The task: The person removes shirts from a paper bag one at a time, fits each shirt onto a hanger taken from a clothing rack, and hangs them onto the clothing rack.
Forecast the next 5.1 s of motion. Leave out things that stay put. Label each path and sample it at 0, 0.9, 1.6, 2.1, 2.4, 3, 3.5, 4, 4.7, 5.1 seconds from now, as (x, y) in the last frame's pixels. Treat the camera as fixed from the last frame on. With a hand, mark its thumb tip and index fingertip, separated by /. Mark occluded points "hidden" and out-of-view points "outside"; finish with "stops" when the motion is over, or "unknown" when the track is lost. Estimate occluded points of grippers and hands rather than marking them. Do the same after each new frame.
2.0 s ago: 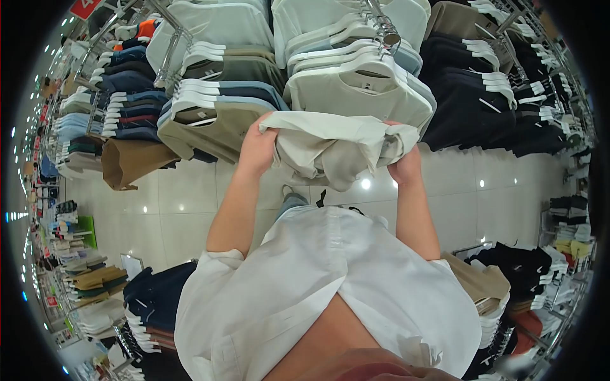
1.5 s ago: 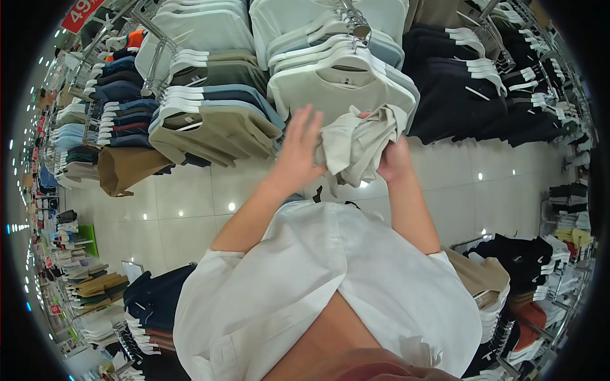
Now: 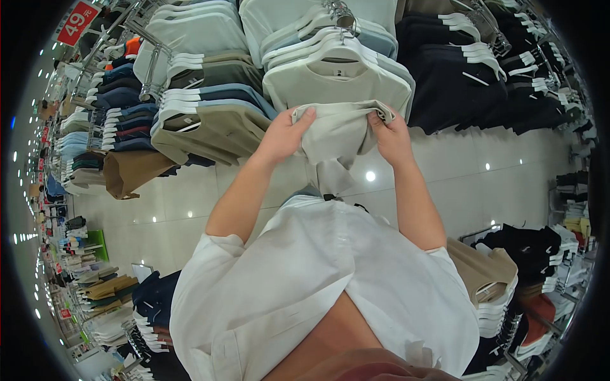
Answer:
light beige T-shirt: (337, 135) (282, 100) (197, 144) (201, 143) (205, 135) (219, 140) (254, 128) (282, 112) (278, 100) (291, 103)
left hand: (314, 107)/(323, 113) (199, 71)/(229, 59) (127, 132)/(139, 109) (122, 158)/(135, 138) (130, 141)/(144, 125) (153, 145)/(161, 143) (258, 131)/(251, 118) (256, 98)/(256, 95) (247, 95)/(249, 86) (246, 92)/(250, 85)
right hand: (369, 112)/(362, 107) (352, 136)/(366, 118) (263, 150)/(255, 142) (280, 114)/(286, 118) (287, 112)/(288, 108) (275, 98)/(274, 100) (247, 120)/(248, 118) (315, 105)/(317, 97) (305, 93)/(318, 88) (347, 91)/(343, 82)

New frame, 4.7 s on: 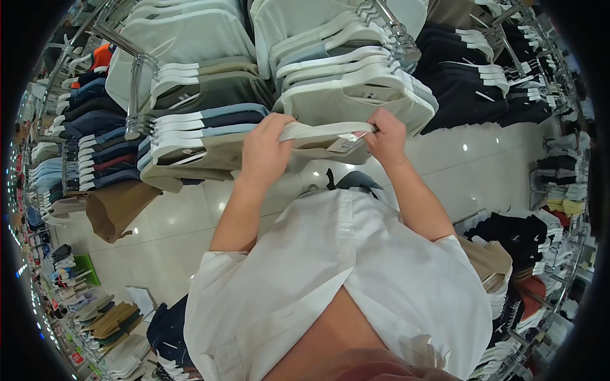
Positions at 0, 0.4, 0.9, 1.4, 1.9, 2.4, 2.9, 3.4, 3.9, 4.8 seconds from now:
light beige T-shirt: (326, 141) (336, 141) (383, 143) (387, 173) (364, 182) (340, 163) (333, 162) (344, 181) (395, 181) (370, 171)
white plastic hanger: hidden hidden hidden (386, 63) (391, 38) (474, 66) (411, 121) (384, 154) (373, 156) (381, 144)
left hand: (288, 135)/(292, 124) (283, 128)/(287, 119) (327, 153)/(330, 141) (358, 186)/(356, 169) (326, 183)/(324, 164) (295, 151)/(294, 136) (295, 130)/(286, 123) (326, 145)/(316, 135) (384, 165)/(393, 135) (348, 161)/(342, 141)
right hand: (352, 130)/(368, 125) (387, 123)/(384, 113) (424, 125)/(417, 116) (406, 77)/(399, 70) (437, 75)/(434, 70) (485, 113)/(477, 112) (467, 149)/(460, 144) (431, 172)/(427, 163) (411, 179)/(405, 168) (420, 168)/(414, 163)

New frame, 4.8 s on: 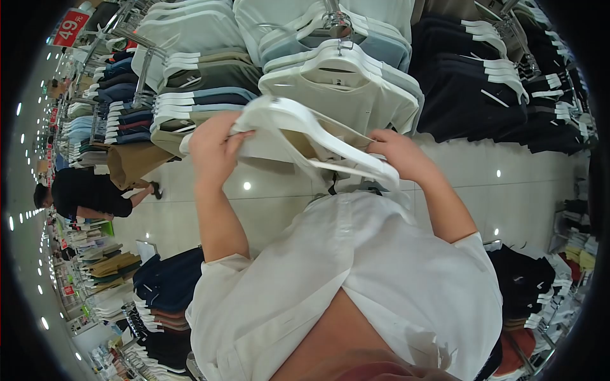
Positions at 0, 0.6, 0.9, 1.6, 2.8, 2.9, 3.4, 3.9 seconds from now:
light beige T-shirt: (291, 148) (289, 150) (288, 150) (311, 145) (307, 124) stops
white plastic hanger: (291, 119) (281, 109) (279, 107) (309, 87) (290, 44) (292, 47) (300, 36) (302, 31)
left hand: (251, 132)/(243, 114) (243, 130)/(233, 121) (243, 132)/(233, 117) (241, 134)/(230, 120) (241, 92)/(234, 72) (235, 91)/(228, 71) (248, 87)/(243, 69) (233, 84)/(225, 62)
right hand: (375, 159)/(368, 152) (372, 168)/(366, 149) (375, 140)/(371, 106) (375, 117)/(387, 101) (387, 73)/(389, 58) (388, 74)/(391, 57) (387, 73)/(392, 53) (397, 69)/(399, 56)

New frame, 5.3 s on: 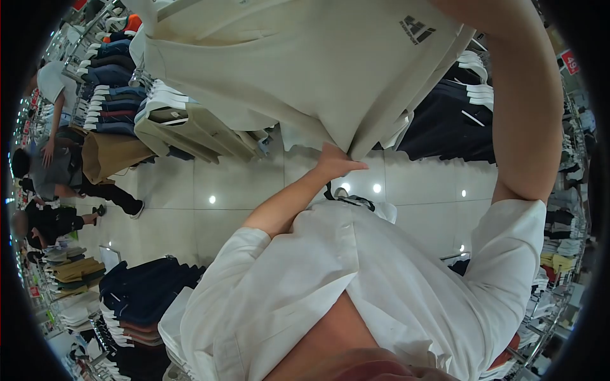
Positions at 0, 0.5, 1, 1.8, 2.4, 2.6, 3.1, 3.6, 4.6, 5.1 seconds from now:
light beige T-shirt: (310, 71) (289, 97) (266, 174) (306, 180) (425, 121) (426, 103) (405, 90) (386, 80) (376, 78) hidden
white plastic hanger: hidden (285, 0) (289, 138) (327, 144) (486, 142) (487, 123) (428, 74) (377, 57) (359, 65) hidden
left hand: (361, 167)/(350, 156) (296, 147)/(300, 144) (287, 146)/(307, 138) (346, 151)/(363, 140) (347, 89)/(332, 58) (366, 77)/(348, 43) (368, 73)/(352, 59) (370, 76)/(353, 63) (374, 60)/(343, 18) (379, 39)/(368, 28)
right hand: outside (416, 48)/(418, 39) (353, 161)/(350, 151) (374, 174)/(368, 162) (486, 182)/(484, 174) (488, 169)/(488, 161) (456, 116)/(458, 109) (411, 86)/(411, 78) (384, 83)/(379, 77) (386, 94)/(381, 74)

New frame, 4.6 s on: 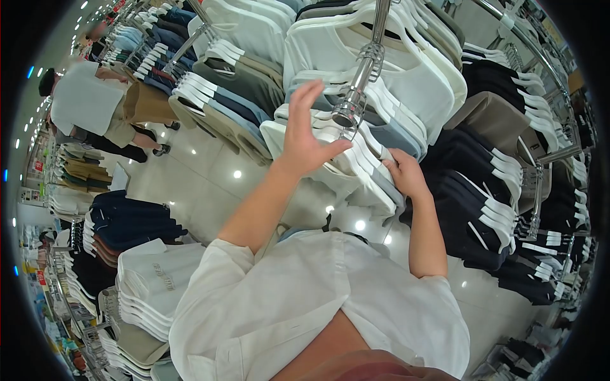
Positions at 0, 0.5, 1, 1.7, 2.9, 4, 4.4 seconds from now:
left hand: (350, 142)/(321, 84) (372, 116)/(363, 100) (372, 122)/(360, 108) (242, 219)/(238, 208) (163, 216)/(169, 218) (125, 138)/(125, 134) (120, 122)/(121, 115)
right hand: (385, 162)/(384, 152) (377, 175)/(387, 151) (371, 186)/(390, 155) (394, 166)/(408, 152) (190, 139)/(198, 146) (137, 110)/(138, 109) (118, 116)/(119, 113)

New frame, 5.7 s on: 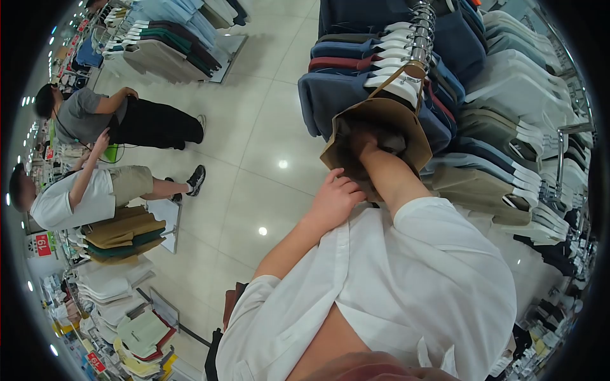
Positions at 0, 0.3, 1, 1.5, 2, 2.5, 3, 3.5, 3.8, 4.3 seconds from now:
taupe garment with black tag: (381, 141) (360, 134) (383, 168) (430, 208) (496, 267) (518, 292) (532, 295) (539, 290) (542, 295) (546, 305)
left hand: (354, 200)/(362, 198) (357, 199)/(362, 196) (346, 187)/(351, 162) (407, 233)/(402, 198) (469, 253)/(480, 250) (522, 267)/(521, 278) (540, 273)/(533, 286) (552, 272)/(549, 286) (552, 277)/(547, 289) (545, 291)/(542, 283)
right hand: (353, 139)/(355, 130) (356, 136)/(357, 131) (385, 178)/(398, 156) (423, 253)/(447, 206) (496, 278)/(512, 257) (508, 306)/(521, 300) (525, 305)/(525, 305) (527, 300)/(528, 307) (537, 303)/(540, 304) (545, 308)/(548, 305)

